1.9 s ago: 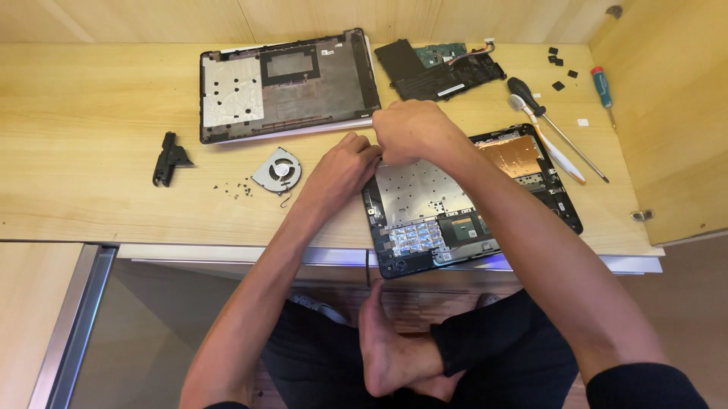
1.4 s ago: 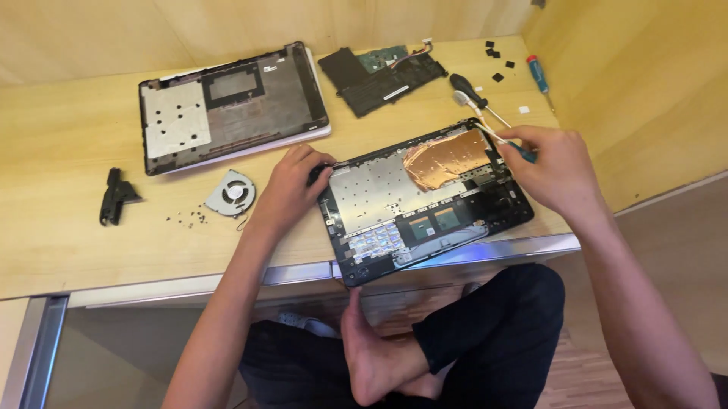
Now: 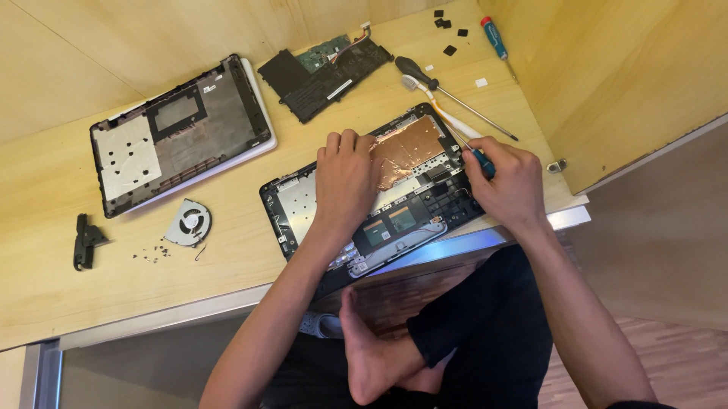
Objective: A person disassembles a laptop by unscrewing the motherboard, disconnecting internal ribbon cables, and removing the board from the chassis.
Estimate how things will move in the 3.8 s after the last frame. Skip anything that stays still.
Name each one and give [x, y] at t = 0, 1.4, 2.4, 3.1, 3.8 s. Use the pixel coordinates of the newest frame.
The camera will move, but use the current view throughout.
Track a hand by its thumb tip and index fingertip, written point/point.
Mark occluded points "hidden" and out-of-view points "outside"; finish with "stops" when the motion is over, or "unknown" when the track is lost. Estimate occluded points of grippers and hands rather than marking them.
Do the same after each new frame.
metal keyboard backplate with copper foil: [378, 176] [379, 169] [388, 150] [175, 123] [176, 142]
small teal screwdriver with red cap: [482, 161] [491, 124] [515, 128] [484, 135] [489, 130]
black laptop chassis with keyboard: [379, 204] [342, 238] stops
left hand: [378, 164]/[370, 144] [295, 191]/[295, 168] [322, 155]/[310, 152] [112, 119]/[101, 117] [295, 172]/[281, 131]
right hand: [467, 154]/[464, 153] [464, 138]/[473, 127] [490, 131]/[502, 135] [470, 139]/[472, 144] [488, 141]/[488, 114]

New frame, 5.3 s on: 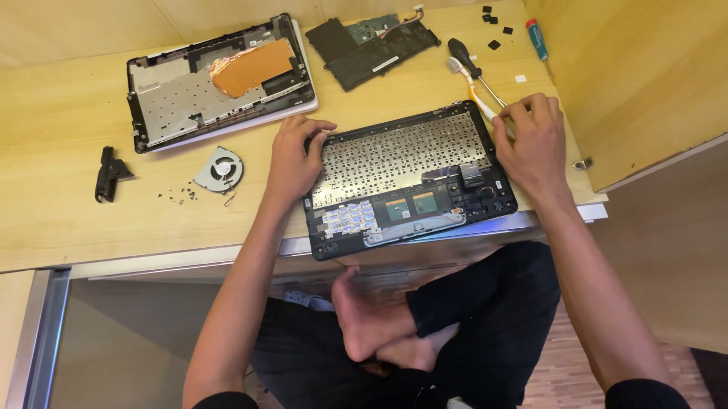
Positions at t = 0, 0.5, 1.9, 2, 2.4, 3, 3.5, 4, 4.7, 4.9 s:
orange and white toothbrush: [480, 101] [479, 102] [465, 111] [464, 111] [447, 119] [384, 119] [388, 118] [380, 113] [472, 91] [495, 123]
right hand: [498, 123]/[505, 121] [511, 125]/[518, 112] [493, 116]/[494, 114] [494, 116]/[495, 113] [486, 119]/[483, 117] [425, 106]/[407, 108] [423, 104]/[412, 108] [414, 100]/[405, 103] [511, 97]/[500, 87] [538, 139]/[524, 127]

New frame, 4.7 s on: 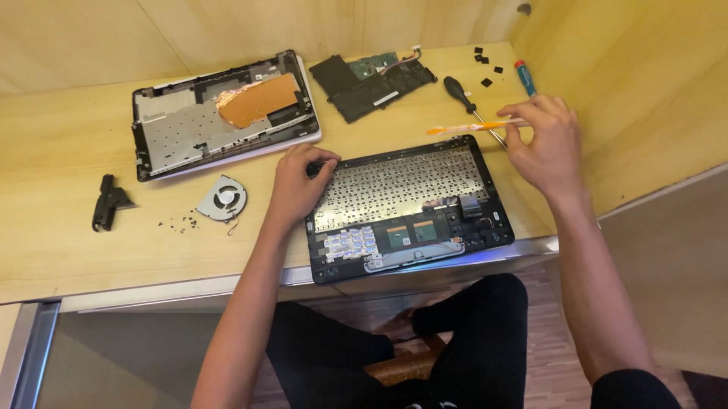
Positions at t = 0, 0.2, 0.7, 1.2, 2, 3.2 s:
orange and white toothbrush: [475, 126] [499, 156] [495, 169] [500, 185] [512, 187] [521, 194]
left hand: [333, 161]/[338, 158] [334, 160]/[339, 158] [407, 180]/[414, 151] [436, 189]/[440, 164] [436, 187]/[439, 165] [435, 172]/[435, 167]
right hand: [509, 131]/[498, 121] [536, 170]/[522, 159] [506, 194]/[499, 185] [513, 211]/[509, 204] [532, 217]/[527, 215] [567, 210]/[541, 195]

